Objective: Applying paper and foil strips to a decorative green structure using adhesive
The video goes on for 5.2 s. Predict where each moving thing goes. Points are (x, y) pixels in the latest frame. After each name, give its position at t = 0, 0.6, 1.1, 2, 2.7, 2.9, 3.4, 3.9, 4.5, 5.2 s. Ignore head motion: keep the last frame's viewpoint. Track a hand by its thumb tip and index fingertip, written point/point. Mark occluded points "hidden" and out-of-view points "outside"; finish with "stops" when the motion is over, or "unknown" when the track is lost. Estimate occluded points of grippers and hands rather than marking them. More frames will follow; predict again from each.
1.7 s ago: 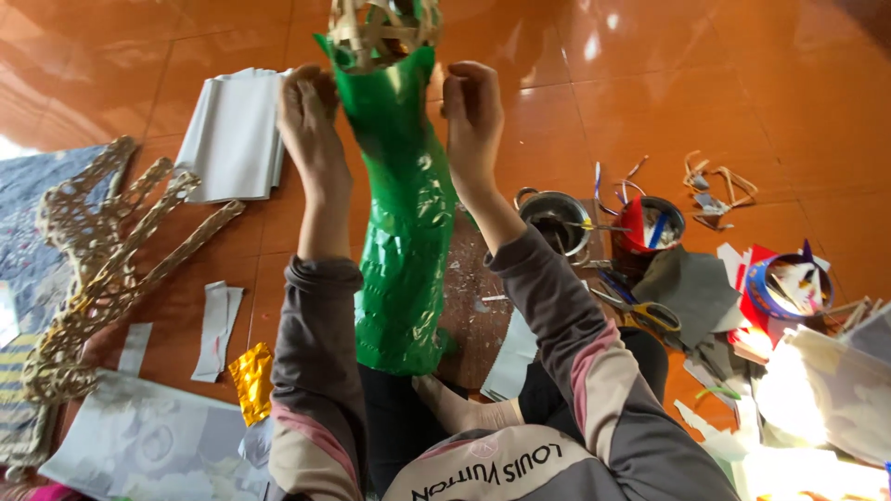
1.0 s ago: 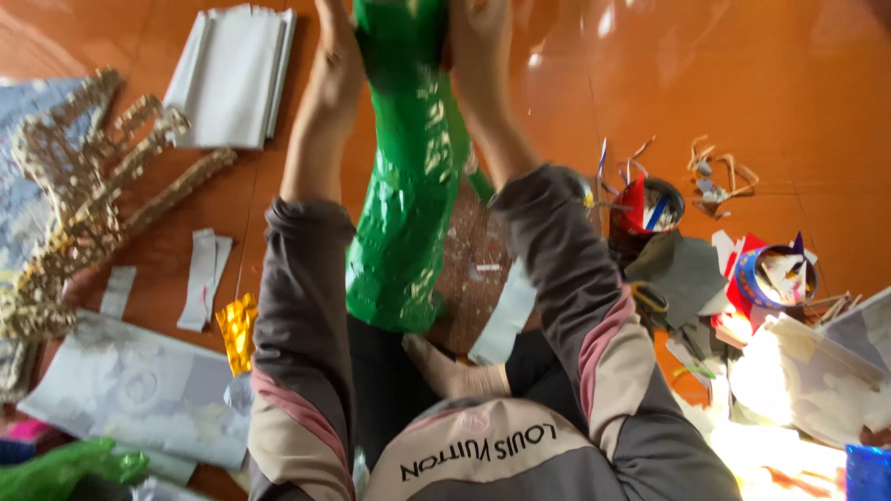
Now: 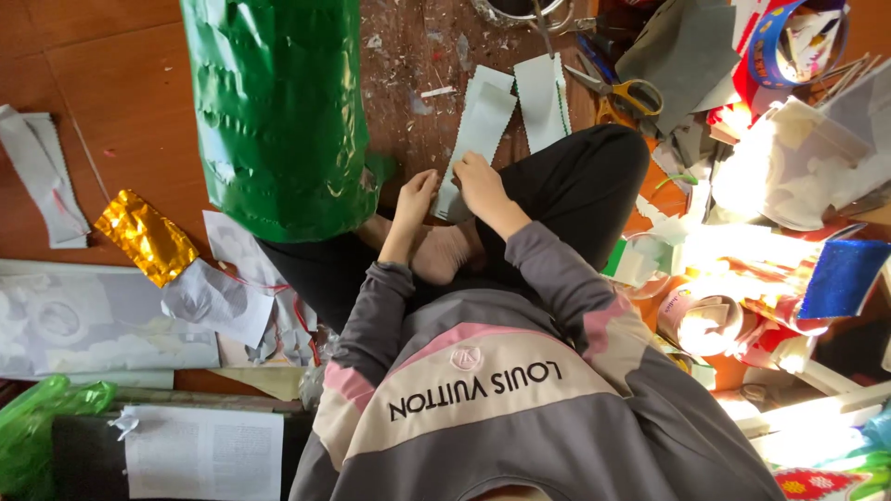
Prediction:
thin glue applicator stick: (543, 31) (543, 31) (543, 31) outside (505, 40) (473, 107) (436, 142) (465, 197) (470, 196) (439, 93)
green paper strip with white back: (476, 146) (472, 131) (488, 137) (442, 137) (405, 128) (393, 135) (408, 137) (412, 123) (404, 121) (410, 131)
left hand: (434, 173)/(436, 171) (450, 198)/(440, 181) (454, 186)/(444, 173) (431, 168)/(414, 161) (425, 162)/(415, 152) (424, 161)/(409, 159) (430, 165)/(418, 168) (425, 159)/(420, 163) (422, 156)/(422, 161) (420, 159)/(416, 168)
right hand: (457, 170)/(461, 181) (455, 119)/(462, 121) (654, 106)/(666, 109) (548, 25)/(544, 21) (535, 97)/(523, 85) (498, 128)/(486, 120) (433, 145)/(457, 156) (500, 230)/(495, 218) (506, 237)/(502, 216) (475, 145)/(460, 118)

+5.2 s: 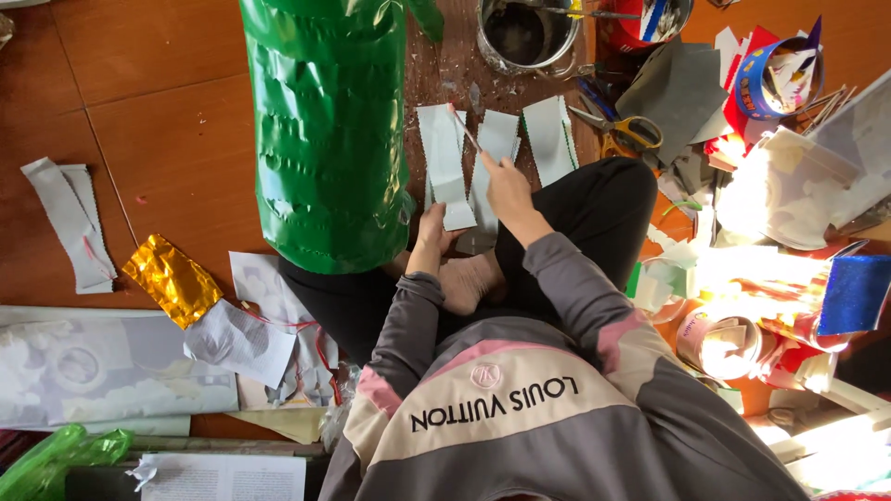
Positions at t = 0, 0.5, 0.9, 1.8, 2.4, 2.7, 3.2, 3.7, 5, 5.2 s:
green paper-covered bamboo horse: (329, 122) (329, 122) (329, 122) (329, 122) (329, 122) (329, 122) (329, 122) (329, 122) outside outside
thin glue applicator stick: (468, 134) (503, 74) (558, 61) stops
green paper strip with white back: (448, 167) (449, 169) (457, 164) (505, 217) hidden hidden outside outside outside outside
left hand: (445, 195)/(439, 204) (443, 198)/(439, 205) (450, 192)/(455, 196) (487, 184)/(496, 184) unknown
right hand: (499, 179)/(483, 155) (527, 128)/(519, 107) (491, 175)/(484, 163) (507, 186)/(502, 143) outside outside outside outside outside outside

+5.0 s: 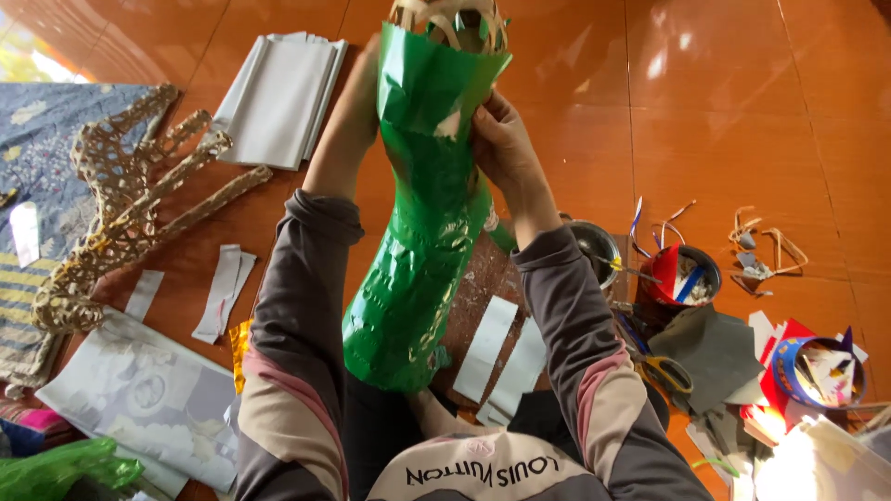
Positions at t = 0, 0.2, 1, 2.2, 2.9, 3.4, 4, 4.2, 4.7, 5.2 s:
green paper-covered bamboo horse: (432, 216) (429, 219) (426, 235) (431, 253) (395, 192) (461, 201) (496, 198) (506, 197) (513, 216) (513, 216)
green paper strip with white back: (436, 84) (437, 77) (429, 105) hidden hidden hidden hidden hidden hidden hidden
left hand: (396, 55)/(397, 44) (357, 61)/(386, 55) (356, 69)/(372, 114) (377, 406)/(382, 394) (385, 314)/(372, 284) (441, 314)/(431, 291) (443, 285)/(439, 262) (452, 280)/(447, 260) (458, 321)/(439, 296) (484, 382)/(467, 366)
right hand: (475, 114)/(465, 85) (507, 89)/(504, 95) (519, 114)/(518, 87) (501, 238)/(486, 198) (447, 260)/(457, 249) (471, 295)/(480, 274) (517, 272)/(526, 253) (527, 269)/(536, 247) (565, 306)/(575, 287) (606, 298)/(601, 293)

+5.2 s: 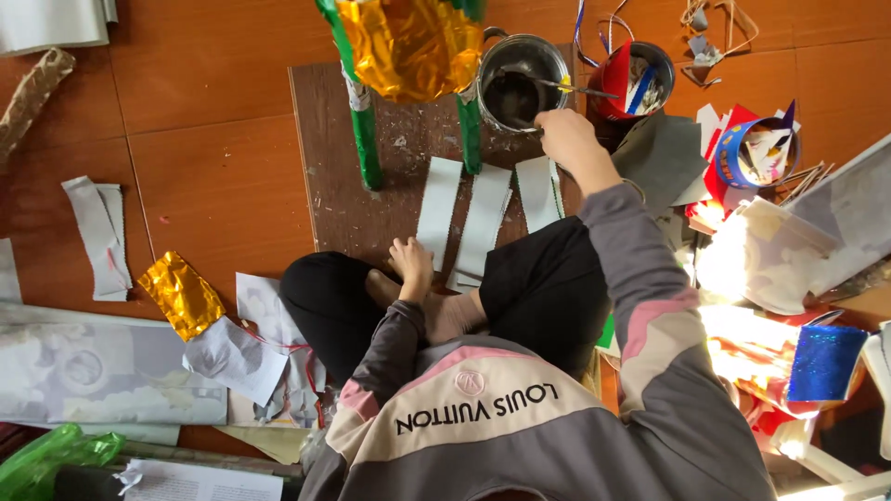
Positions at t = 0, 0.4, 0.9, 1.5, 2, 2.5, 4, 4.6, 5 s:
thin glue applicator stick: (521, 129) (515, 124) (467, 221) (430, 246) (451, 288) (423, 203) (423, 225) (457, 291) (512, 213)
left hand: (433, 253)/(412, 243) (425, 248)/(409, 240) (432, 245)/(419, 239) (442, 268)/(430, 254) (423, 232)/(422, 234) (419, 239)/(419, 238) (427, 259)/(419, 251) (420, 234)/(427, 230) (445, 248)/(430, 220)
right hand: (546, 133)/(540, 128) (543, 153)/(537, 153) (503, 255)/(495, 246) (447, 261)/(459, 262) (473, 303)/(468, 295) (452, 241)/(440, 218) (457, 259)/(439, 236) (486, 315)/(472, 297) (535, 250)/(528, 232)

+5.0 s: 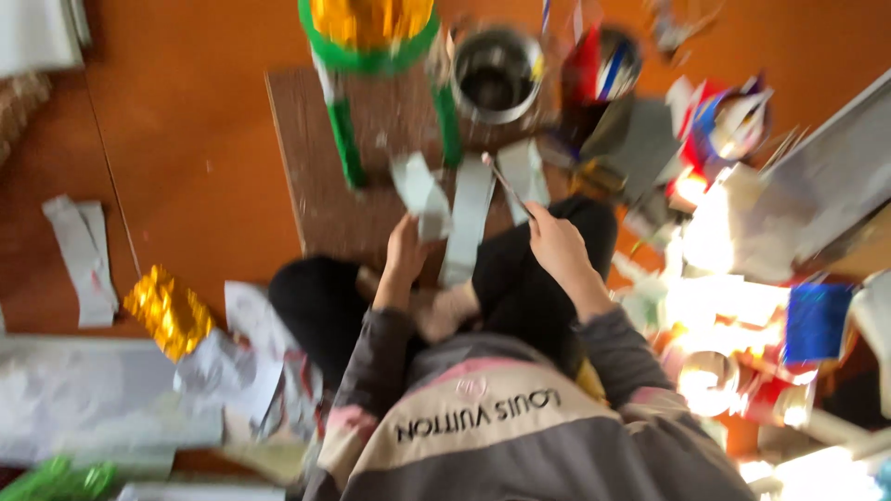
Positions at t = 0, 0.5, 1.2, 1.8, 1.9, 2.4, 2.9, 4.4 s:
green paper-covered bamboo horse: (376, 49) (376, 49) (376, 49) (376, 49) (376, 49) (376, 49) outside outside
thin glue applicator stick: (508, 188) (516, 110) stops
green paper strip with white back: (422, 195) (410, 203) (405, 142) outside outside outside outside hidden
left hand: (445, 235)/(427, 210) (393, 207)/(402, 201) (320, 183)/(307, 174) outside outside outside outside outside
right hand: (534, 225)/(525, 210) (444, 193)/(435, 188) (539, 81)/(534, 86) outside outside outside outside outside

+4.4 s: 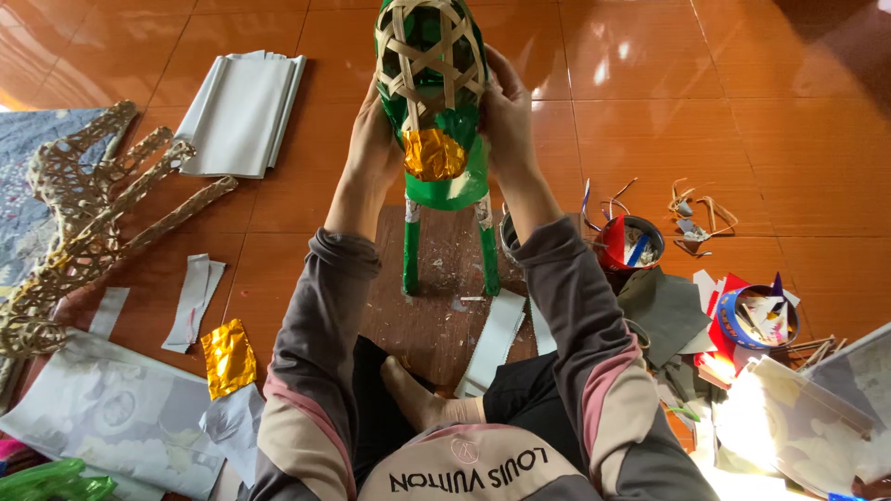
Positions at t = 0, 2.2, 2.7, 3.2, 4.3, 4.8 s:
green paper-covered bamboo horse: (437, 125) (449, 180) (443, 210) stops
thin glue applicator stick: (546, 258) (546, 258) (546, 258) (546, 258) (562, 251) (483, 318)
green paper strip with white back: hidden (496, 339) (496, 339) (498, 337) (449, 323) (451, 322)
left hand: (405, 81)/(406, 55) (416, 237)/(403, 203) (436, 344)/(433, 330) (454, 348)/(454, 342) (440, 345)/(432, 341) (445, 343)/(439, 344)

